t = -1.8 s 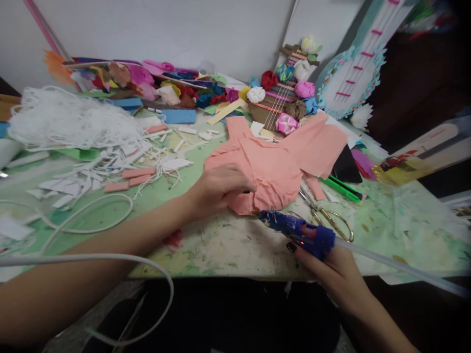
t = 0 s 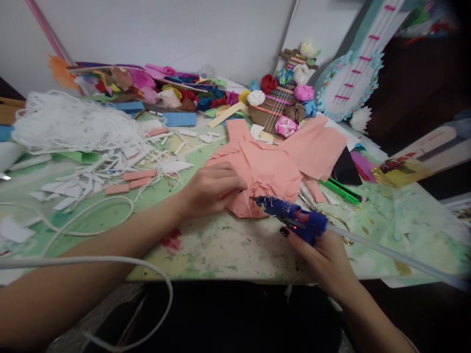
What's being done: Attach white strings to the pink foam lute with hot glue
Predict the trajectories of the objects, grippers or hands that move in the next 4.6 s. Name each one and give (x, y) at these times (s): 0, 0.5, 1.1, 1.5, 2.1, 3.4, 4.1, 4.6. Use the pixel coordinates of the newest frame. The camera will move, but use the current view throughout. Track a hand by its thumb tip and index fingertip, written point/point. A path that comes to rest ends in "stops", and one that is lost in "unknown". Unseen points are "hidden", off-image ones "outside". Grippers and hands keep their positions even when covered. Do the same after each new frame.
blue hot glue gun: (298, 219) (296, 219) (297, 229) (297, 227) (299, 234) (302, 235) (312, 220) (317, 223)
short white string: (249, 201) (247, 201) (248, 201) (248, 201) (249, 201) (250, 199) (248, 198) (248, 190)
left hand: (241, 189)/(247, 194) (241, 189)/(245, 193) (242, 187)/(244, 190) (242, 186)/(244, 192) (244, 186)/(246, 190) (244, 181)/(248, 185) (243, 181)/(248, 179) (239, 226)/(254, 219)
right hand: (286, 230)/(282, 226) (285, 232)/(282, 232) (289, 239)/(290, 247) (288, 238)/(290, 246) (291, 244)/(292, 252) (294, 249)/(290, 249) (299, 234)/(293, 230) (301, 237)/(294, 232)

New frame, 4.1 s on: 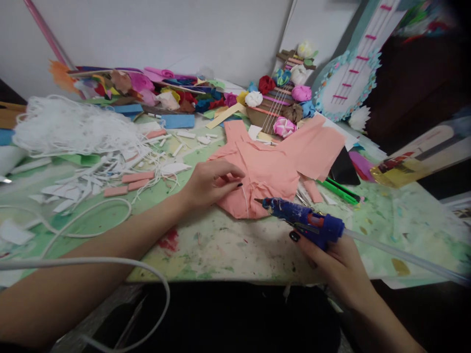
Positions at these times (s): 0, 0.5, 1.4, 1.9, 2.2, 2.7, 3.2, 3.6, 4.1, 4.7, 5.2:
blue hot glue gun: (308, 221) (313, 224) (322, 228) (321, 229) (318, 233) (304, 235) (297, 233) (293, 232) (291, 226) (291, 228) (299, 220)
left hand: (239, 182)/(244, 180) (234, 228)/(250, 220) (246, 190)/(247, 182) (246, 188)/(240, 188) (247, 190)/(239, 189) (243, 188)/(236, 188) (247, 188)/(239, 186) (246, 189)/(239, 187) (246, 189)/(239, 187) (247, 187)/(239, 186) (245, 184)/(239, 182)
right hand: (294, 235)/(289, 231) (297, 237)/(291, 233) (301, 240)/(297, 242) (300, 241)/(296, 238) (297, 244)/(294, 235) (289, 246)/(284, 241) (285, 243)/(279, 240) (283, 241)/(279, 240) (282, 235)/(279, 239) (281, 238)/(279, 239) (285, 232)/(282, 232)

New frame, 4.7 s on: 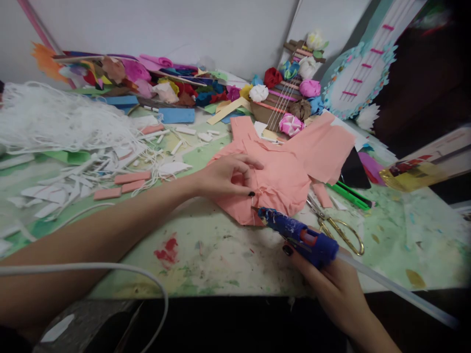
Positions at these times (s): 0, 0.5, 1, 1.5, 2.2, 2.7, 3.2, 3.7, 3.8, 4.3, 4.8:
blue hot glue gun: (303, 238) (312, 230) (314, 216) (307, 219) (306, 214) (305, 215) (305, 220) (305, 216) (305, 219) (321, 218) (325, 223)
left hand: (254, 192)/(245, 190) (252, 187)/(245, 186) (248, 191)/(244, 190) (246, 191)/(239, 191) (247, 189)/(242, 189) (246, 191)/(243, 192) (244, 197)/(242, 197) (243, 198)/(242, 199) (243, 198)/(242, 198) (248, 186)/(244, 187) (251, 184)/(246, 185)
right hand: (292, 250)/(289, 250) (297, 243)/(292, 242) (301, 232)/(298, 237) (296, 232)/(294, 240) (294, 228)/(286, 224) (293, 229)/(288, 229) (294, 234)/(290, 235) (293, 230)/(291, 237) (293, 233)/(296, 243) (302, 233)/(299, 234) (309, 236)/(302, 243)

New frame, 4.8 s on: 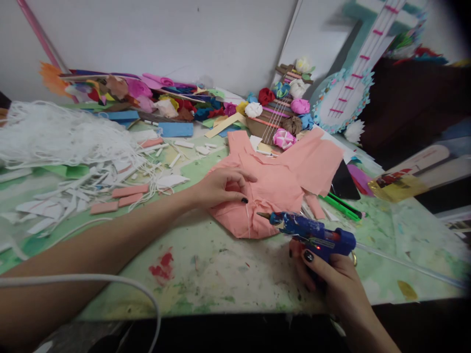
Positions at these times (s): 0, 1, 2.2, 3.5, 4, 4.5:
blue hot glue gun: (316, 235) (322, 235) (306, 237) hidden hidden (424, 253)
pink foam lute: (254, 190) (253, 190) (254, 191) (252, 190) (238, 115) (227, 132)
short white string: (248, 220) (248, 220) (247, 218) (253, 219) (239, 193) (233, 193)
left hand: (246, 198)/(241, 198) (247, 205)/(251, 188) (242, 197)/(247, 196) (234, 164)/(232, 157) (190, 114)/(181, 88) (195, 117)/(185, 96)
right hand: (302, 249)/(296, 256) (306, 248)/(297, 251) (292, 250)/(291, 249) unknown

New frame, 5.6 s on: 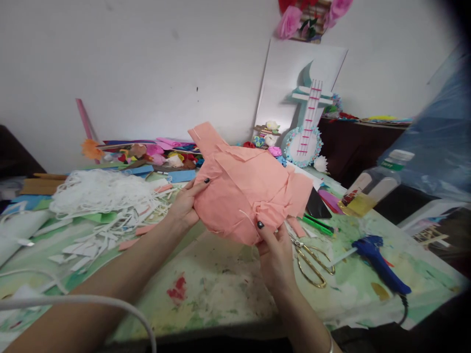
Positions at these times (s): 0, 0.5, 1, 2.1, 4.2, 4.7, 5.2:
pink foam lute: (239, 190) (239, 192) (239, 191) (234, 223) (259, 277) (251, 265) (251, 265)
short white string: (249, 219) (249, 220) (247, 218) (247, 198) (271, 264) (254, 244) (254, 244)
long tangled white string: (174, 224) (174, 224) (174, 224) (174, 224) (174, 224) (174, 224) (176, 215)
right hand: (259, 223)/(267, 210) (259, 235)/(267, 213) (261, 239)/(267, 214) (270, 262)/(246, 247) unknown

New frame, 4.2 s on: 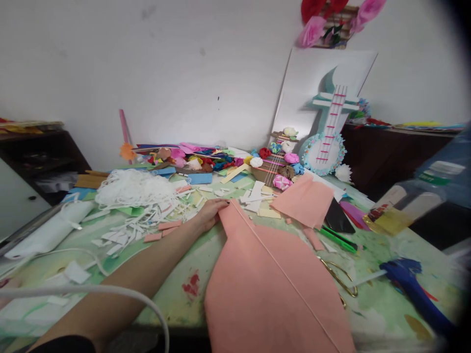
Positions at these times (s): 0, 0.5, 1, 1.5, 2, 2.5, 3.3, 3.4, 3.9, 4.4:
pink foam lute: (271, 286) (263, 273) stops
short white string: (284, 275) (267, 251) stops
long tangled white string: (188, 218) (188, 218) (194, 214) (186, 187) (171, 199) (159, 203) (169, 177) (179, 172) (199, 171) (202, 182)
left hand: (230, 205)/(231, 202) (217, 200)/(222, 195) (200, 199)/(207, 199) (187, 190)/(196, 185) (176, 183)/(177, 183) (157, 173)/(167, 176) (201, 196)/(202, 191) (196, 189)/(196, 193) (183, 184)/(184, 185) (189, 192)/(191, 188)

